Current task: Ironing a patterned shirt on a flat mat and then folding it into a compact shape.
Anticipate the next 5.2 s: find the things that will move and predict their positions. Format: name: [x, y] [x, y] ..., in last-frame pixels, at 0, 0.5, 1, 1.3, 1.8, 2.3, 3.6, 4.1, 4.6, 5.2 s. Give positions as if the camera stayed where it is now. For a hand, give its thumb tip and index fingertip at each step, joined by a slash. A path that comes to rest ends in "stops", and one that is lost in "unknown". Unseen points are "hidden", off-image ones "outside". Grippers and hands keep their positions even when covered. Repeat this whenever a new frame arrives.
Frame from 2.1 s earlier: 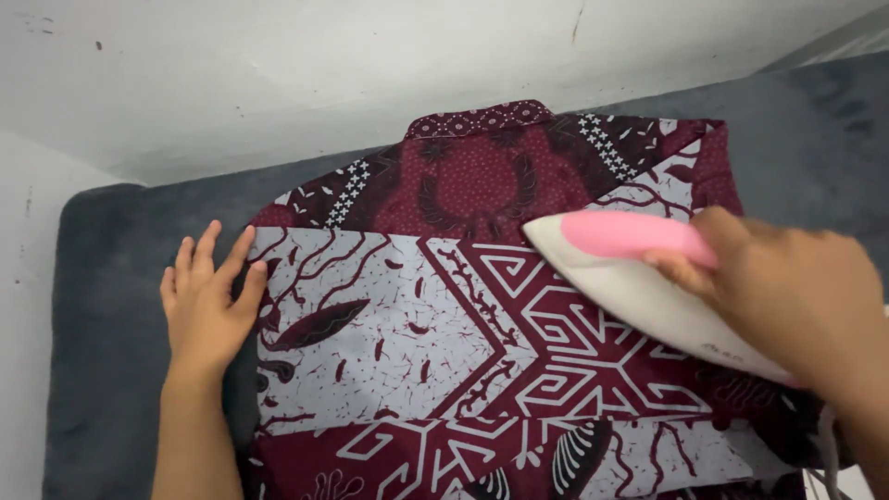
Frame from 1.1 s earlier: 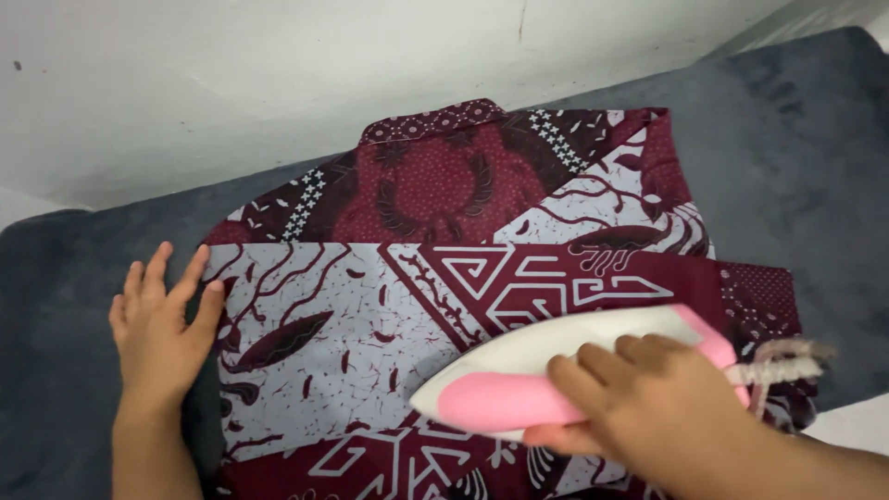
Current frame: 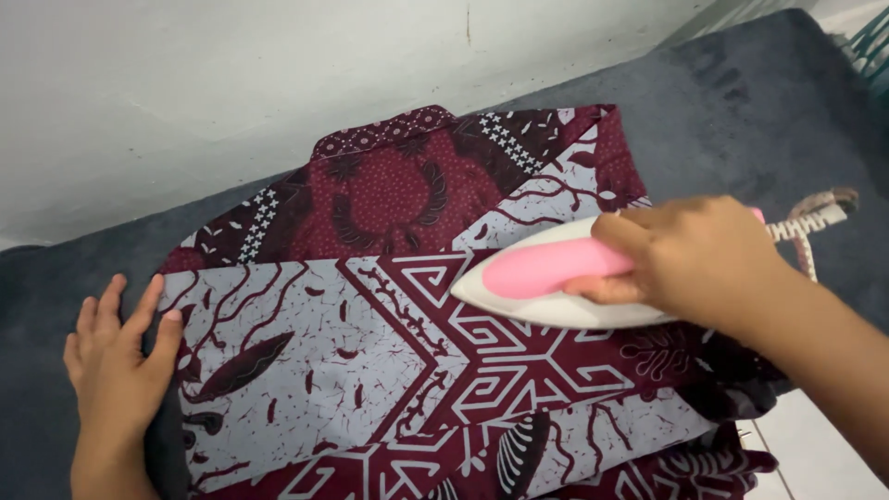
pink and white iron: [611, 271] [637, 357] [779, 374] [759, 373] [737, 309] [769, 403] [629, 277] [535, 286] [522, 387] [418, 300]
left hand: [174, 317]/[162, 281] [178, 324]/[160, 284] [628, 379]/[616, 304] [662, 367]/[646, 301] [655, 363]/[642, 301] [653, 363]/[642, 298] [442, 327]/[417, 273] [376, 320]/[353, 272] [343, 323]/[318, 275] [283, 329]/[261, 283]
right hand: [573, 294]/[633, 262] [622, 390]/[664, 345] [827, 364]/[832, 318] [809, 355]/[813, 300] [769, 284]/[777, 231] [824, 410]/[829, 350] [589, 265]/[633, 241] [487, 266]/[541, 256] [476, 432]/[516, 377] [360, 295]/[414, 274]

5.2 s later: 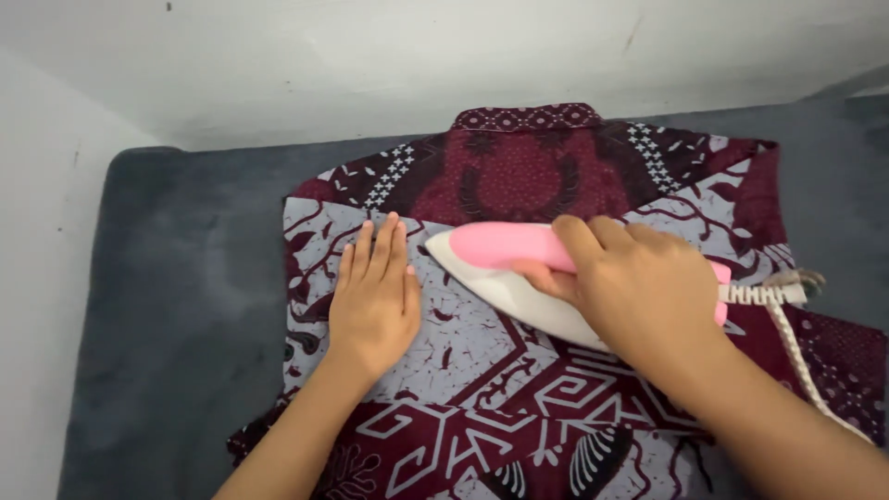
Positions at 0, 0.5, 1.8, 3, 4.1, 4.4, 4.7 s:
pink and white iron: [576, 281] [495, 252] [400, 211] [413, 372] [506, 337] [618, 367] [721, 376]
left hand: [411, 270]/[400, 223] [351, 249]/[339, 204] [229, 226]/[226, 179] [293, 253]/[296, 244] [295, 249]/[295, 239] [299, 247]/[296, 234] [302, 245]/[297, 232]
right hand: [517, 259]/[579, 253] [438, 227]/[500, 221] [329, 198]/[396, 171] [360, 415]/[419, 366] [446, 368]/[503, 329] [560, 404]/[613, 361] [677, 379]/[727, 356]

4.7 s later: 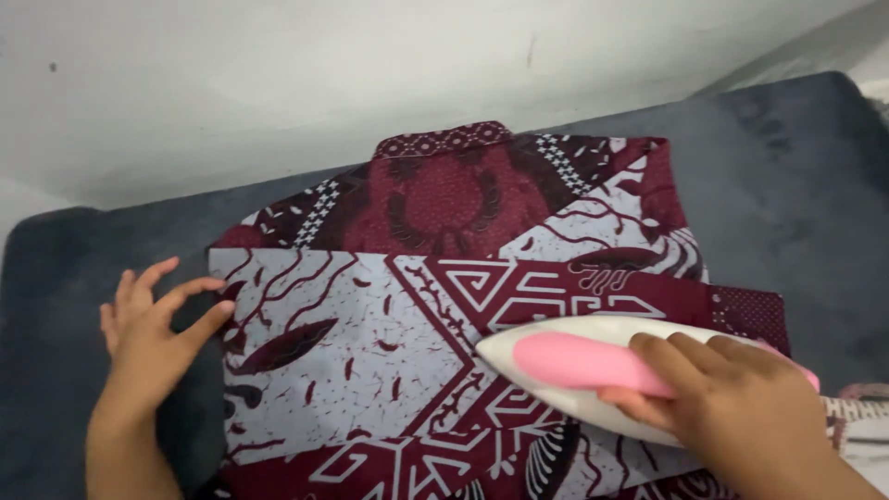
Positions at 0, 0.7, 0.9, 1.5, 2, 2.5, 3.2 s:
pink and white iron: [642, 378] [670, 313] [704, 290] [820, 408] [882, 264] outside outside
left hand: [230, 306]/[225, 292] [238, 299]/[227, 284] [234, 300]/[217, 283] [491, 350]/[485, 283] [674, 400]/[680, 334] [670, 396]/[678, 336] [394, 273]/[349, 227]
right hand: [607, 386]/[646, 357] [630, 303]/[674, 282] [687, 270]/[712, 244] [826, 392]/[881, 395] outside outside [850, 358]/[884, 338]

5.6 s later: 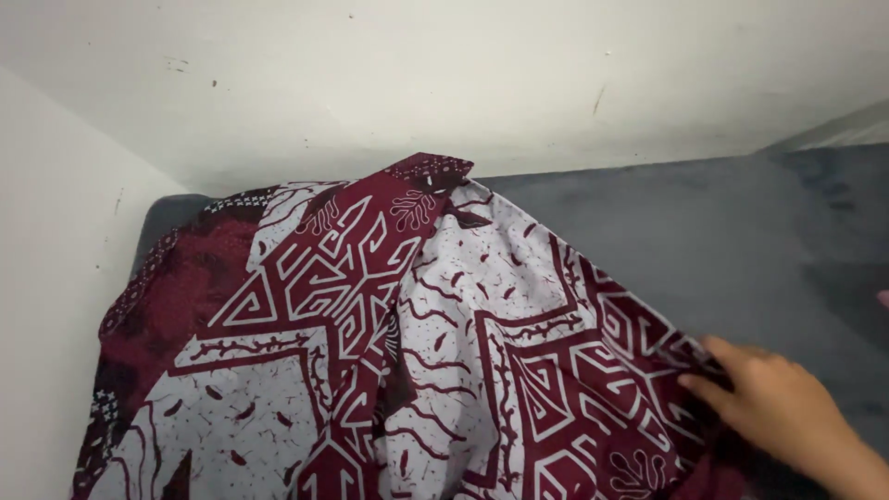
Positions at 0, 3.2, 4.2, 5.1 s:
maroon and white patterned shirt: [403, 354] [487, 333] [420, 347] [426, 325]
right hand: [683, 385]/[709, 370] [778, 431]/[739, 428] [463, 399]/[431, 404] [610, 365]/[610, 333]

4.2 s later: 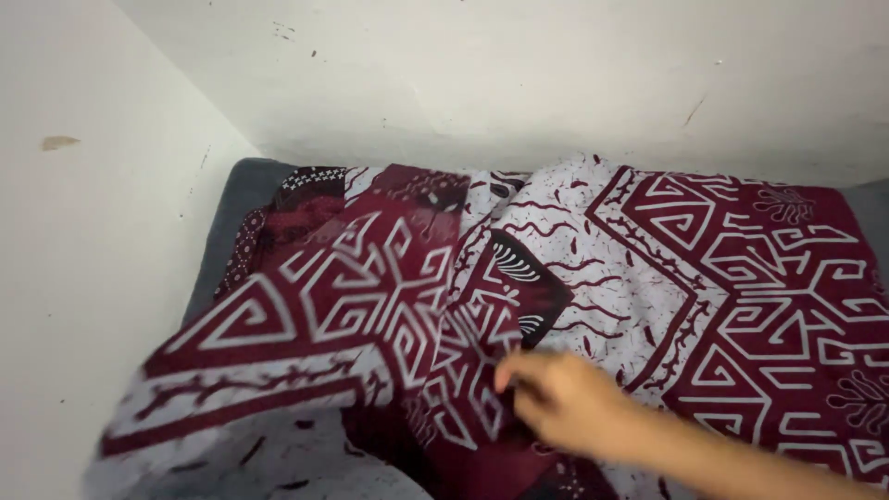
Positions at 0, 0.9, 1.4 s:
maroon and white patterned shirt: [514, 340] [491, 321] [518, 263]
right hand: [525, 401]/[492, 399] [671, 394]/[674, 362] [864, 315]/[860, 271]

